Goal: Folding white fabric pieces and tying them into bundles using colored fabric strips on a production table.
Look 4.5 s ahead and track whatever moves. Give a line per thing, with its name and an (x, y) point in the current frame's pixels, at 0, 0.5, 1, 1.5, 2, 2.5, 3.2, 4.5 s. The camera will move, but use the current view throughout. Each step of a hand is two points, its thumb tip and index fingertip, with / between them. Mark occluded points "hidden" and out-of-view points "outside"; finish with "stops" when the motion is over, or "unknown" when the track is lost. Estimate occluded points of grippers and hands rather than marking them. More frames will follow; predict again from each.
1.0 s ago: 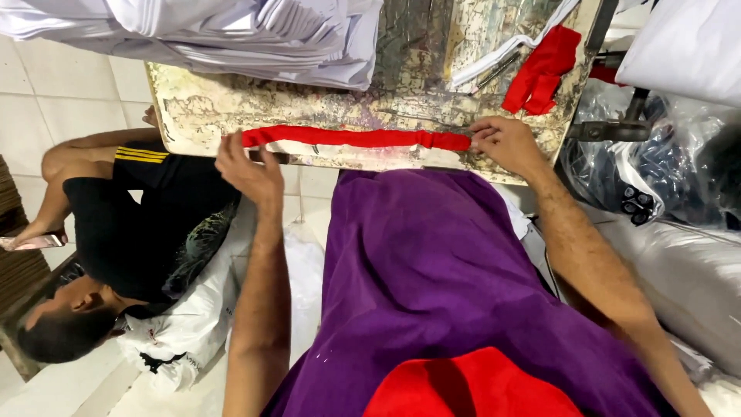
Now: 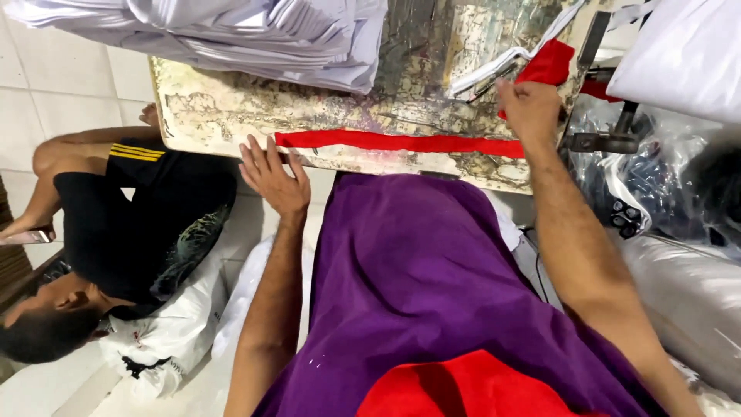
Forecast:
black marker pen: (492, 82) (502, 126) (309, 161) (297, 151) stops
left hand: (291, 152)/(271, 137) (237, 147)/(236, 139) (286, 144)/(299, 134) (277, 136)/(297, 124) (283, 141)/(303, 132) (285, 136)/(300, 132) (279, 142)/(302, 130) (280, 142)/(301, 129)
right hand: (499, 85)/(500, 102) (482, 131)/(488, 128) (298, 153)/(302, 150) (292, 141)/(293, 144) stops

